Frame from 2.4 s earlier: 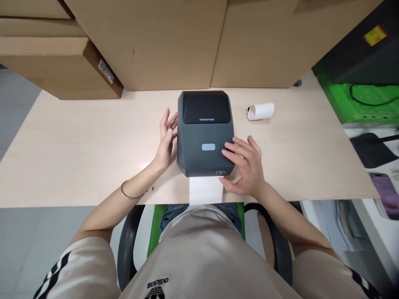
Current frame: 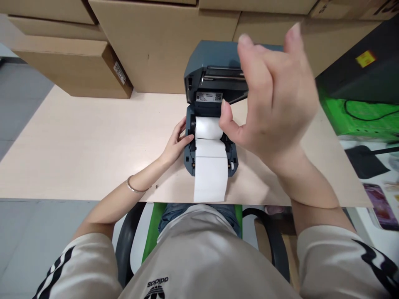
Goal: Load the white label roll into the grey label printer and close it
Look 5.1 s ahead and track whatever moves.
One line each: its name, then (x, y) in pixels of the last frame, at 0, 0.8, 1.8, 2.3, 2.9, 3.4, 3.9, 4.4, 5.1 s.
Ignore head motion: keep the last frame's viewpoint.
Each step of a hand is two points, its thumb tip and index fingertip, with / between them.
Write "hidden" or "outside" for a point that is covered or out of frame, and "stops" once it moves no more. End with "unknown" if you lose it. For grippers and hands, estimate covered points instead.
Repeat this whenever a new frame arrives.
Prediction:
grey label printer's hinged lid: (223, 71) (219, 38) (224, 41) stops
wide white label roll: (209, 128) (209, 128) (241, 100) (237, 116) (243, 115) stops
small white paper roll with black core: (265, 118) (265, 118) (265, 118) (265, 118) (265, 118) (260, 117) (313, 117) (201, 130) (212, 135)
right hand: (222, 105)/(219, 52) (210, 62)/(216, 1) (237, 122)/(243, 89) (233, 127)/(227, 111) (278, 117)/(272, 118) (260, 124)/(256, 118) (305, 129)/(276, 115) (209, 132)/(209, 135) (215, 152)/(209, 146)

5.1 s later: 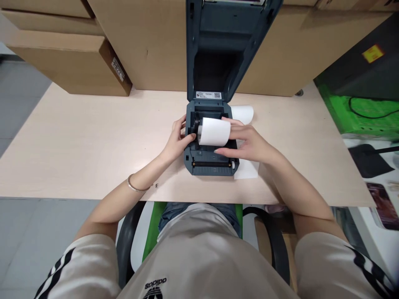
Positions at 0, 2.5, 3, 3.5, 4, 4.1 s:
grey label printer's hinged lid: (224, 35) hidden (217, 128) (213, 133) stops
left hand: (194, 135)/(188, 114) (207, 186)/(208, 189) (199, 180)/(208, 183) (191, 189)/(206, 172) (196, 178)/(204, 163) (196, 178)/(204, 162)

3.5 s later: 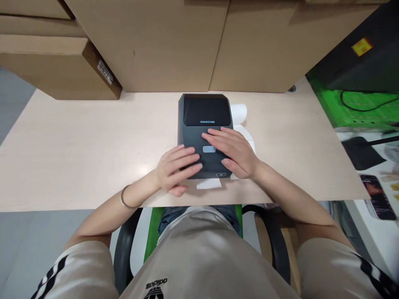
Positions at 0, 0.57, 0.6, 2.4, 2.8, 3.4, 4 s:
grey label printer's hinged lid: (206, 135) (206, 136) (207, 136) (218, 109) (219, 101) (217, 27) (214, 26)
left hand: (186, 194)/(201, 175) (191, 181)/(199, 165) (191, 182)/(199, 164) (182, 167)/(180, 148) (177, 156)/(182, 132) (187, 87)/(185, 48) (192, 137)/(176, 112)
right hand: (221, 160)/(205, 135) (224, 166)/(213, 142) (224, 168)/(215, 142) unknown

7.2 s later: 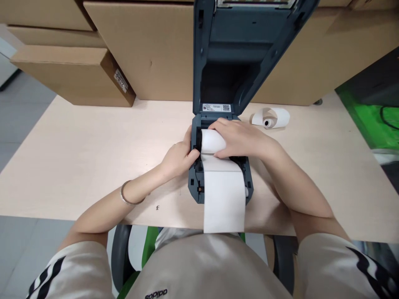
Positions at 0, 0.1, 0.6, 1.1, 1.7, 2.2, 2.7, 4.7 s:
grey label printer's hinged lid: (241, 35) (241, 35) (241, 35) (241, 35) (241, 35) (246, 68) (251, 106) (222, 154)
left hand: (194, 150)/(192, 125) (194, 150)/(192, 126) (193, 149)/(189, 125) (195, 149)/(190, 126) (202, 208)/(215, 186) (207, 207)/(214, 210) unknown
right hand: (218, 152)/(209, 133) (219, 152)/(209, 132) (204, 209)/(206, 177) (207, 221)/(205, 185) (252, 204)/(235, 176) unknown

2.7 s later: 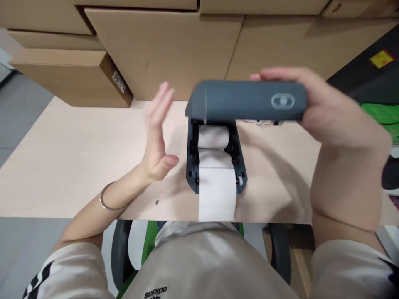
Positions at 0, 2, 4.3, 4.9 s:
grey label printer's hinged lid: (240, 100) (218, 148) (232, 125) (229, 79)

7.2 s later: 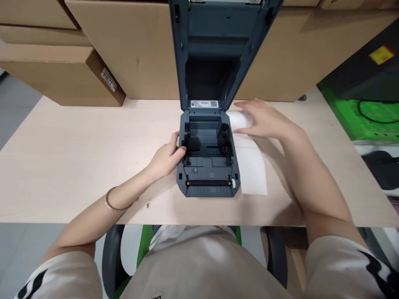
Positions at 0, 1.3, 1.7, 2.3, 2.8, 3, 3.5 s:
small white paper roll with black core: hidden (293, 95) (203, 135) (208, 135) (203, 143) stops
right hand: (238, 127)/(236, 108) (277, 105)/(281, 93) (200, 148)/(210, 143) (214, 145)/(216, 144) (216, 182)/(206, 187) (218, 191)/(206, 196) (217, 195)/(210, 196)

